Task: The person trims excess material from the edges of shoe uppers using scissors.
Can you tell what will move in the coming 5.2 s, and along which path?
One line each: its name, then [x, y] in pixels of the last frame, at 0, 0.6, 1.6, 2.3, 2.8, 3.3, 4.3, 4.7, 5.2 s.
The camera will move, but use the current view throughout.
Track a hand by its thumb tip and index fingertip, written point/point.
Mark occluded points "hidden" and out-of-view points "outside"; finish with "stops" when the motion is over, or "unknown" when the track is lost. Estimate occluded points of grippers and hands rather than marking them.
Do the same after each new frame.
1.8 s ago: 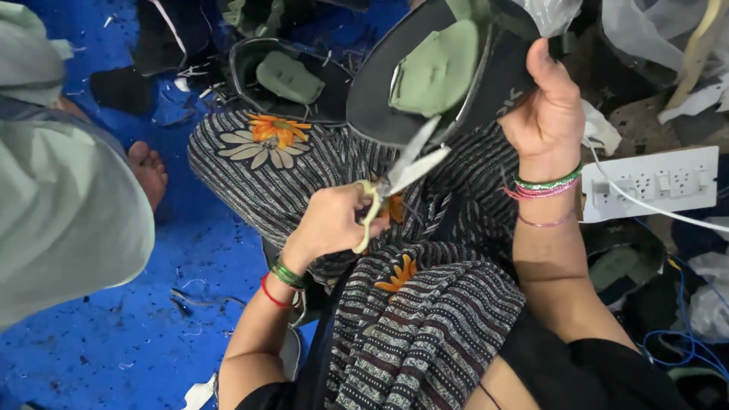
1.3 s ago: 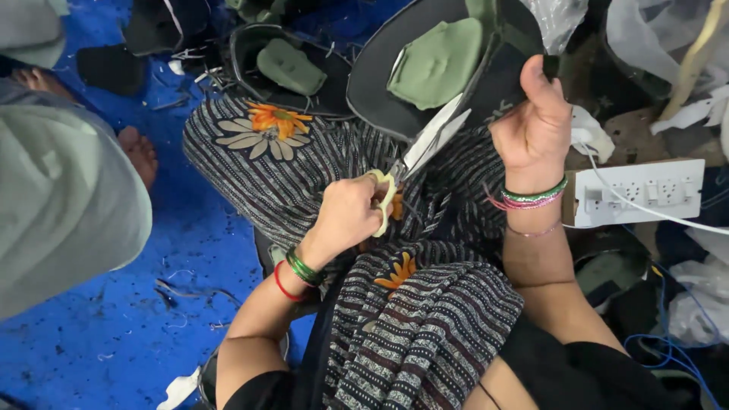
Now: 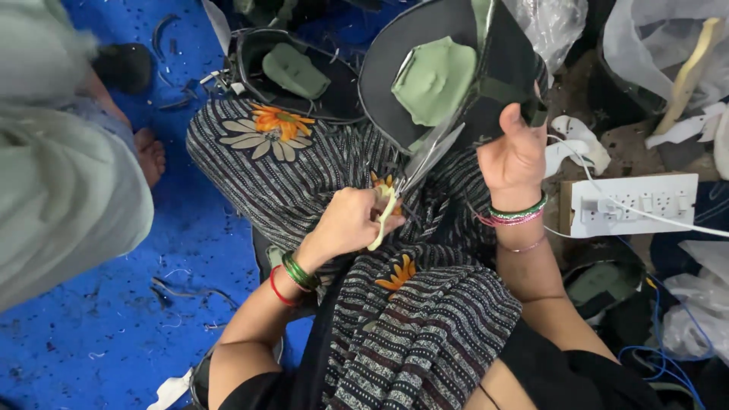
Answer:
large scissors with pale yellow handles: [403, 184] [350, 158] [250, 91] [245, 88] [252, 83] [261, 74] [369, 168] [363, 177] [310, 192]
black shoe upper with green tongue: [271, 10] [271, 10] [271, 10] [271, 10] outside [372, 41] [448, 50] [436, 63] [453, 94]
left hand: [401, 224]/[392, 209] [388, 192]/[386, 183] [292, 91]/[276, 80] [291, 84]/[277, 69] [297, 85]/[279, 70] [306, 109]/[325, 71] [387, 227]/[375, 188] [368, 220]/[347, 191] [375, 210]/[353, 165]
right hand: [510, 107]/[519, 60] [532, 115]/[520, 77] outside outside [267, 4]/outside [457, 47]/[447, 45] [521, 78]/[502, 39] [537, 55]/[512, 36] [509, 59]/[485, 48]

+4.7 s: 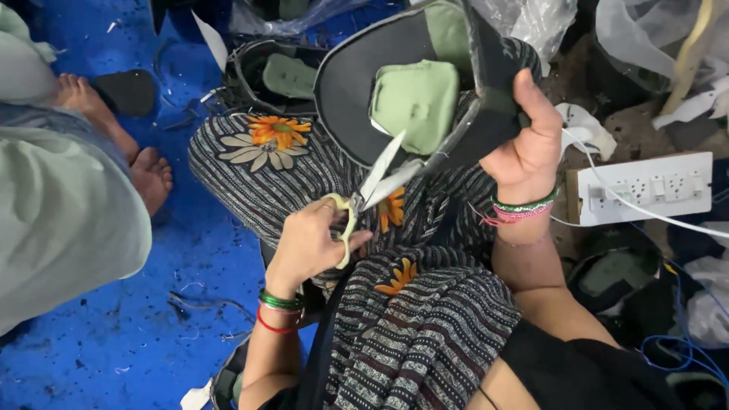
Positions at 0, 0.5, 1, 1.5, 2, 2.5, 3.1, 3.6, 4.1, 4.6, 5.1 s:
large scissors with pale yellow handles: [362, 199] [311, 219] [409, 186] [444, 203] [356, 142] [439, 150] [490, 192] [485, 201] [308, 124] [304, 122] [342, 162]
black shoe upper with green tongue: [421, 91] [445, 111] [497, 118] [513, 156] [463, 114] [521, 95] [535, 121] [531, 132] [416, 66] [388, 61] [429, 57]
left hand: [370, 242]/[347, 214] [375, 232]/[351, 189] [424, 172]/[427, 135] [449, 201]/[465, 181] [413, 146]/[399, 150] [462, 147]/[460, 121] [466, 170]/[485, 143] [465, 179]/[486, 158] [382, 116]/[373, 107] [362, 112]/[351, 133] [409, 160]/[385, 141]
right hand: [524, 73]/[497, 55] [501, 71]/[476, 61] [503, 76]/[466, 62] [494, 69]/[466, 56] [518, 80]/[490, 69] [540, 71]/[554, 42] [556, 74]/[547, 68] [560, 92]/[542, 57] [490, 78]/[453, 66] [476, 110]/[461, 70] [501, 42]/[475, 22]

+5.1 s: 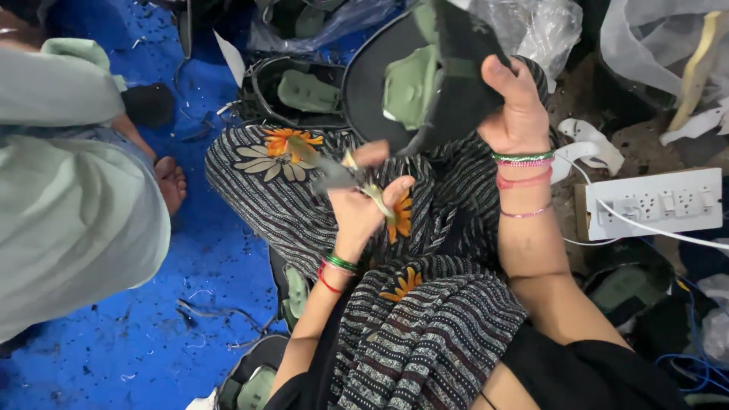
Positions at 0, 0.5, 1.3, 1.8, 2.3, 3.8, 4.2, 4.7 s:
large scissors with pale yellow handles: [347, 177] [317, 155] [334, 168] [333, 176] [339, 169] [294, 68] [294, 69] [297, 75]
black shoe upper with green tongue: [427, 77] [433, 98] [421, 121] [409, 136] [417, 145] [386, 109] [387, 105] [383, 111]
left hand: [411, 174]/[388, 156] [395, 178]/[380, 164] [404, 203]/[387, 176] [421, 194]/[409, 172] [421, 210]/[417, 160] [314, 80]/[332, 76] [319, 92]/[324, 72] [322, 88]/[325, 69]
right hand: [496, 61]/[472, 43] [533, 107]/[458, 68] [442, 208]/[431, 124] [464, 164]/[452, 109] [467, 180]/[463, 103] [327, 155]/[336, 134] [319, 156]/[328, 142] [335, 174]/[325, 140]

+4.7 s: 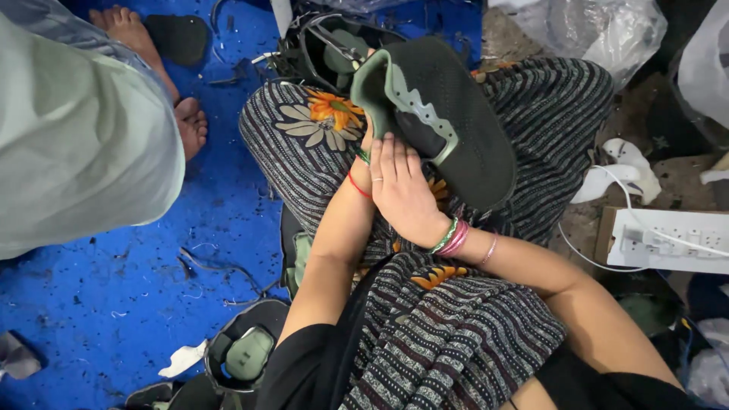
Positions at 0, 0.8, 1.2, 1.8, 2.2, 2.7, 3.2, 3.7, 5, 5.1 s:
large scissors with pale yellow handles: [351, 55] [348, 81] [360, 76] [387, 61] [387, 67] [356, 87] [454, 155] [475, 182] [472, 211] [475, 212]
black shoe upper with green tongue: [439, 116] [451, 115] [464, 118] [465, 113] [472, 112] [562, 77] [521, 106] [582, 122] [551, 108] [539, 112]
left hand: [374, 75]/[381, 56] [370, 77]/[388, 75] [393, 79]/[399, 100] [428, 90]/[423, 93] [436, 96]/[434, 92] [411, 111]/[412, 104] [522, 177]/[497, 166] [515, 200]/[493, 188] [446, 234]/[437, 220] [455, 240]/[443, 220]
right hand: [384, 173]/[384, 137] [405, 132]/[406, 131] [404, 147]/[417, 130] [446, 120]/[438, 104] [461, 121]/[453, 93] [569, 134]/[596, 74] [537, 166]/[538, 139] [583, 158]/[576, 131] [604, 166]/[640, 99] [587, 167]/[627, 92]

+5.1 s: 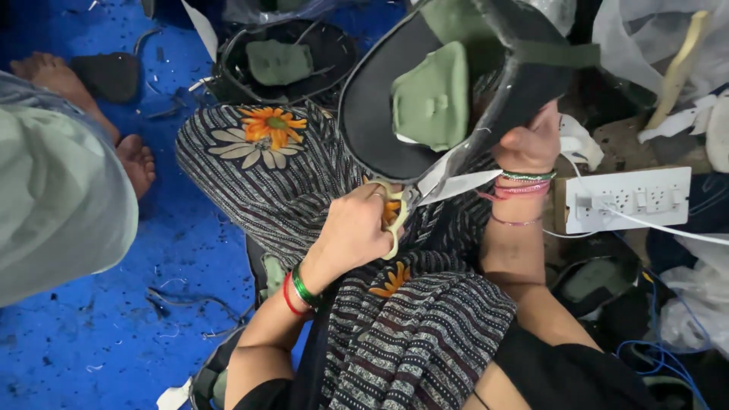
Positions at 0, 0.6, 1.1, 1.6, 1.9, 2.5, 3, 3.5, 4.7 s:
large scissors with pale yellow handles: [412, 196] [409, 189] [408, 183] [409, 175] [406, 174] [403, 176] [410, 178] [406, 174] [405, 185]
black shoe upper with green tongue: [453, 89] [437, 87] [445, 73] [436, 73] [441, 70] [437, 74] [418, 78] [435, 61] [439, 74]
right hand: [504, 136]/[529, 58] [484, 140]/[499, 76] [480, 142]/[515, 64] [471, 146]/[494, 76] [464, 148]/[495, 72] [449, 154]/[468, 83] [498, 99]/[487, 58] [504, 102]/[505, 58] [485, 139]/[484, 81]

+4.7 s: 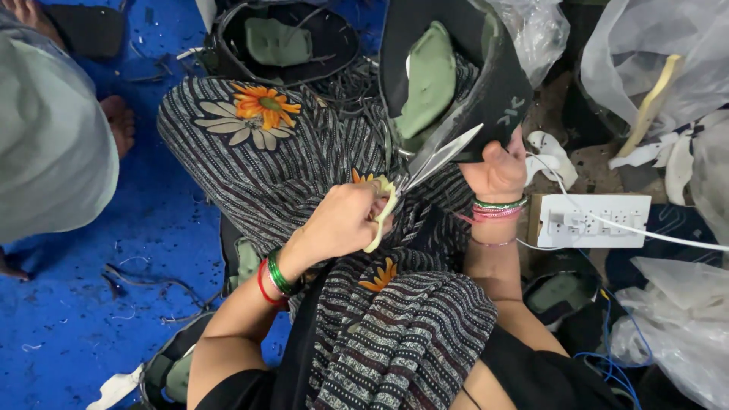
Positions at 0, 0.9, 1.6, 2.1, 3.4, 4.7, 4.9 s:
black shoe upper with green tongue: [453, 77] [462, 87] [465, 79] [477, 81] [460, 83] [450, 86] [454, 86]
right hand: [491, 147]/[495, 92] [519, 140]/[514, 82] [495, 147]/[501, 111] [511, 145]/[522, 95] [487, 156]/[495, 106] [469, 154]/[480, 105] [460, 156]/[469, 106]

